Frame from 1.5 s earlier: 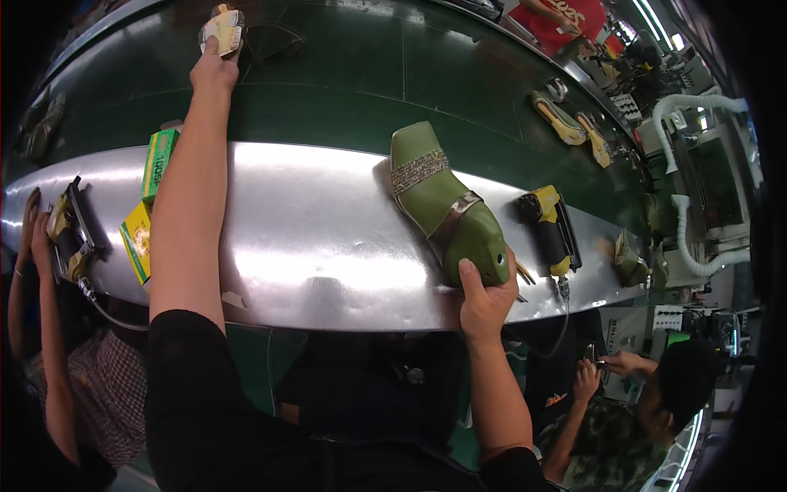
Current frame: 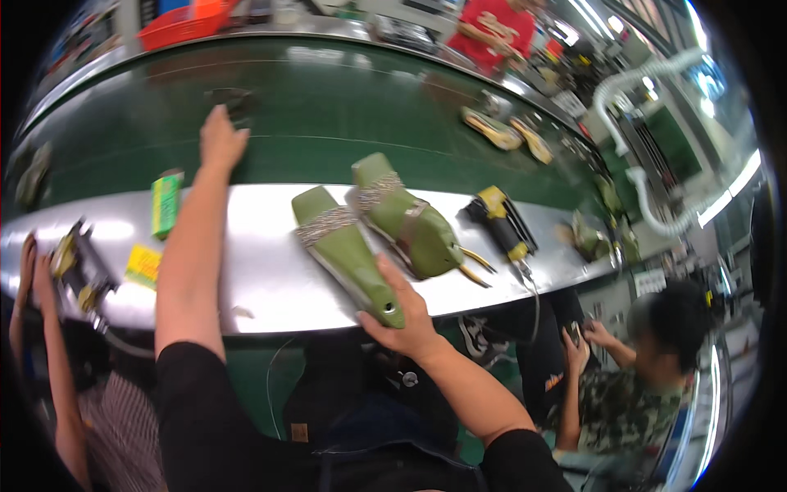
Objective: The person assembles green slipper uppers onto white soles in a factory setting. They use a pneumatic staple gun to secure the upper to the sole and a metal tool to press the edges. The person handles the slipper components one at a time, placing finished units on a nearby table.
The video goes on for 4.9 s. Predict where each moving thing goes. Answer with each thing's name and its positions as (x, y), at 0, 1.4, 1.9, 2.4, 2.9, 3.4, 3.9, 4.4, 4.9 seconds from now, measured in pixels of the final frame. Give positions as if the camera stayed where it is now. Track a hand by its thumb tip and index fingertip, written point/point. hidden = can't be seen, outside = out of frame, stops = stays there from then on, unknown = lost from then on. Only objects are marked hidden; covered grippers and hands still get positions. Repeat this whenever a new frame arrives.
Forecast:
green shoe last with glitter band: (344, 252) (502, 406) (502, 406) (502, 406) (502, 406) (502, 406) (502, 406) (502, 406) (498, 343)
metallic brown strap: (229, 101) (343, 258) (371, 313) (395, 271) (342, 272) (335, 276) (356, 315) (364, 265) (331, 245)
left hand: (242, 128)/(220, 105) (373, 189)/(384, 217) (436, 289)/(432, 254) (403, 269)/(401, 252) (365, 228)/(375, 225) (336, 223)/(357, 220) (316, 237)/(331, 227) (364, 235)/(363, 226) (351, 227)/(362, 223)
right hand: (363, 314)/(383, 261) (400, 300)/(407, 251) (423, 306)/(406, 274) (442, 269)/(429, 254) (409, 266)/(400, 250) (399, 284)/(397, 262) (406, 308)/(403, 282) (385, 303)/(398, 292) (361, 299)/(388, 250)

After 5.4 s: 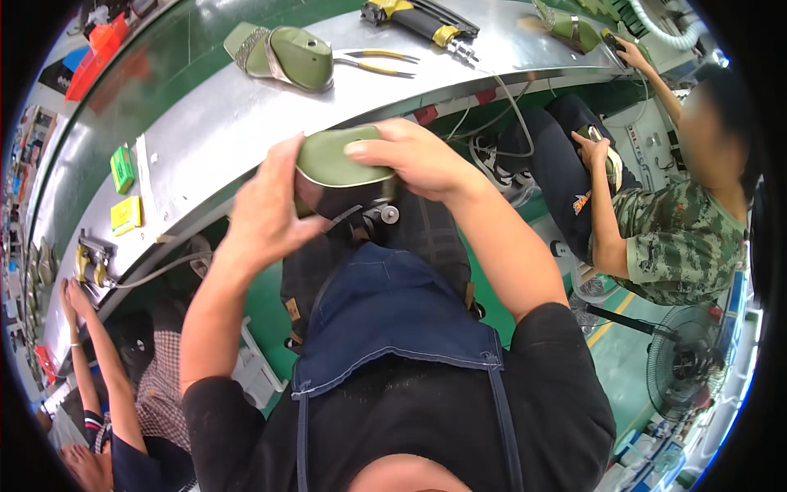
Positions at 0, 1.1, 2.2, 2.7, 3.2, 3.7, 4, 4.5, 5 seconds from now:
green shoe last with glitter band: (344, 162) (393, 235) (399, 222) (404, 218) (405, 215) (406, 216) (404, 217) (404, 228) (405, 246)
metallic brown strap: (344, 197) (380, 203) (393, 185) (397, 186) (397, 185) (400, 186) (398, 187) (400, 192) (395, 200)
left hand: (319, 219)/(301, 134) (399, 231)/(404, 236) (387, 193)/(388, 180) (390, 196)/(392, 180) (391, 194)/(394, 181) (394, 190)/(394, 185) (394, 191)/(395, 185) (406, 231)/(394, 217) (414, 252)/(399, 231)
right hand: (352, 149)/(332, 150) (392, 203)/(400, 208) (401, 190)/(402, 184) (405, 194)/(407, 185) (408, 196)/(405, 183) (406, 187)/(404, 186) (404, 188)/(405, 189) (401, 217)/(402, 215) (398, 234)/(390, 241)

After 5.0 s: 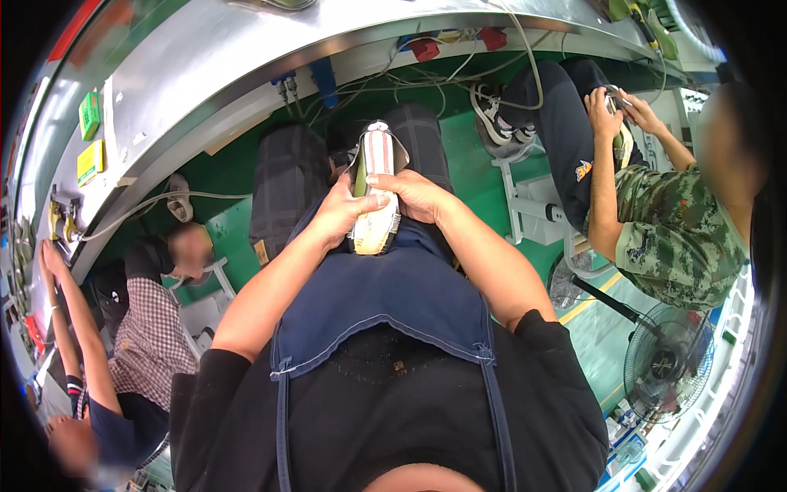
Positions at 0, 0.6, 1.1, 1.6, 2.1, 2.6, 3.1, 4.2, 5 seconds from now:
metallic brown strap: (371, 139) (376, 143) (377, 140) (381, 140) (398, 150) (399, 149) (390, 147) (386, 138) (379, 143)
yellow-handled metal pliers: outside outside outside (431, 172) (422, 182) (420, 180) (413, 176) (412, 150) (396, 159)
left hand: (386, 198)/(373, 173) (384, 200)/(369, 178) (385, 198)/(370, 177) (388, 198)/(372, 180) (387, 196)/(371, 177) (386, 191)/(371, 174) (385, 187)/(370, 170) (390, 162)/(373, 181) (395, 185)/(365, 180)
right hand: (371, 177)/(362, 184) (392, 169)/(408, 167) outside (444, 195)/(451, 183) (440, 202)/(442, 197) (440, 199)/(440, 194) (433, 194)/(433, 190) (428, 173)/(421, 150) (409, 178)/(397, 139)

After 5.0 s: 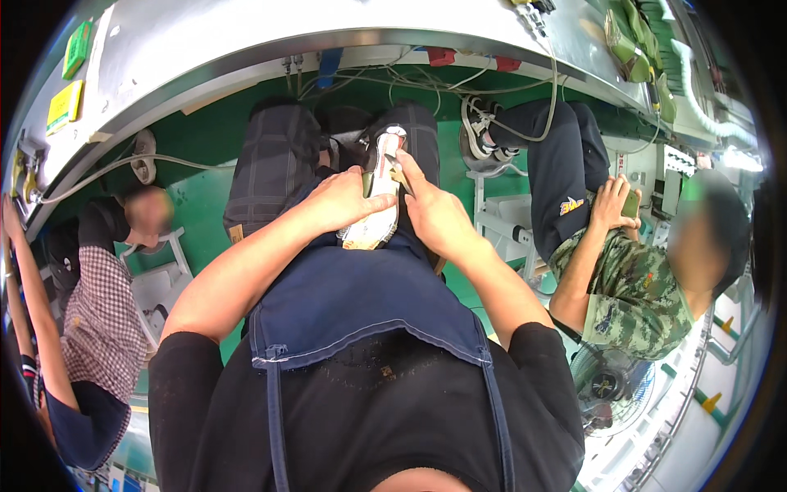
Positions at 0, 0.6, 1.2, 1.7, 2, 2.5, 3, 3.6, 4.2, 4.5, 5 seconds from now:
green shoe last with glitter band: (376, 189) (381, 188) (374, 192) (374, 191) (378, 190) (372, 191) (371, 196) (371, 207) stops
yellow-handled metal pliers: (401, 176) (405, 171) (403, 181) (401, 182) (401, 182) (408, 178) outside hidden hidden hidden hidden
yellow and black pneumatic staple gun: (531, 11) (531, 11) (531, 11) (531, 11) (531, 11) (531, 11) (531, 11) (540, 39) (449, 206) (442, 181) (425, 186)
left hand: (393, 201)/(358, 186) (390, 198)/(357, 159) (382, 127)/(402, 124) (384, 133)/(397, 122) (377, 157)/(365, 156) (376, 168)/(376, 176) (372, 177)/(357, 172) (372, 187)/(356, 178) (376, 181)/(363, 170) (383, 180)/(371, 170) (390, 198)/(370, 174)
right hand: (410, 199)/(407, 155) (420, 193)/(425, 181) (424, 194)/(421, 185) (432, 193)/(425, 186) (430, 190)/(425, 183) (438, 197)/(435, 192) outside (527, 58)/(533, 45) (457, 242)/(452, 222) (452, 220)/(449, 201) (444, 224)/(439, 203)

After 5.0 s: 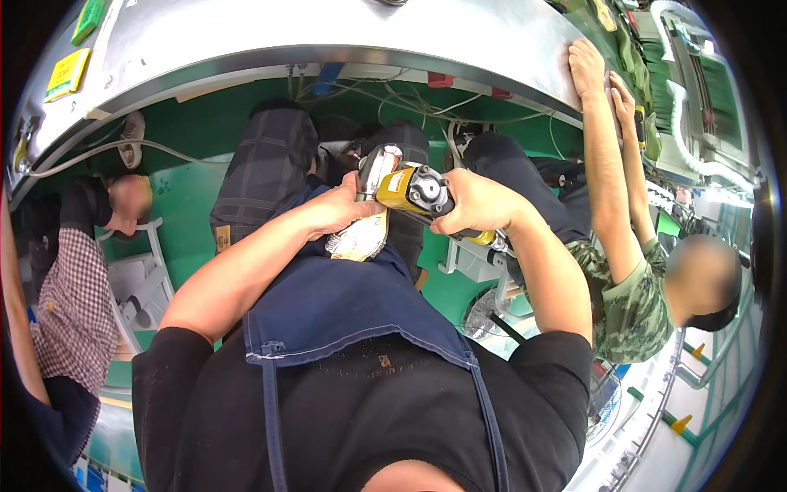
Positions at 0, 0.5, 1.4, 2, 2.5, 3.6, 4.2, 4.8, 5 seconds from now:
green shoe last with glitter band: (365, 209) (366, 205) (367, 206) (399, 173) (428, 210) (410, 202) (432, 237) (426, 244) (426, 243)
metallic brown strap: (373, 167) (373, 171) (385, 171) (441, 179) (455, 221) hidden (410, 218) (404, 219) (404, 219)
yellow and black pneumatic staple gun: (422, 196) (503, 127) (579, 82) stops
left hand: (386, 205)/(366, 182) (385, 212)/(364, 182) (391, 205)/(386, 193) (411, 201)/(425, 89) (417, 203)/(469, 127) (406, 237)/(430, 138) (390, 254)/(420, 205) (387, 291)/(391, 283) (391, 292)/(390, 282)
right hand: (439, 230)/(434, 213) (500, 155)/(497, 127) (464, 26)/(479, 12) (429, 254)/(465, 240) (426, 283)/(461, 279) (417, 253)/(445, 133) (390, 250)/(471, 195) (382, 259)/(462, 197) (381, 261)/(460, 197)

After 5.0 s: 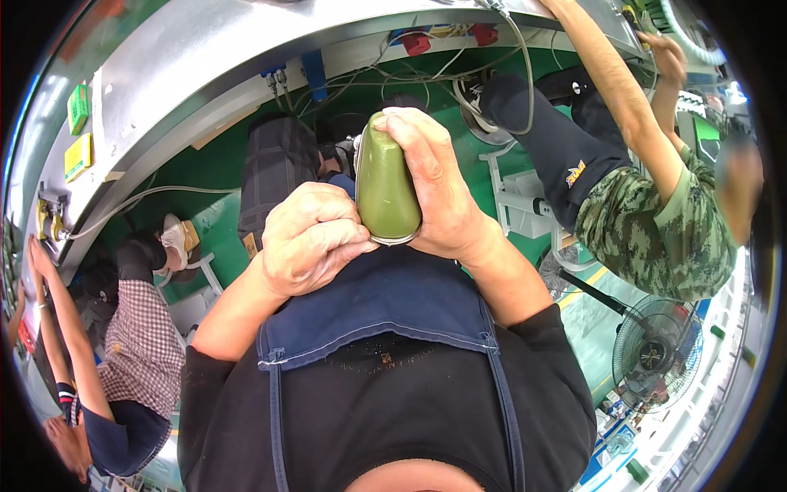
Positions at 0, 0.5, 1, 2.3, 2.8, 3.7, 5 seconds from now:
green shoe last with glitter band: (386, 182) (381, 181) (359, 191) (342, 183) (315, 138) outside outside
metallic brown strap: (358, 166) (355, 166) (372, 151) (338, 146) (272, 153) outside outside
left hand: (378, 245)/(361, 230) (377, 241)/(358, 233) (362, 155)/(375, 118) (364, 198)/(340, 135) (330, 145)/(278, 45) outside outside
right hand: (362, 217)/(385, 121) (359, 220)/(376, 123) (347, 180)/(354, 121) (359, 186)/(360, 127) (399, 149)/(368, 104) outside outside

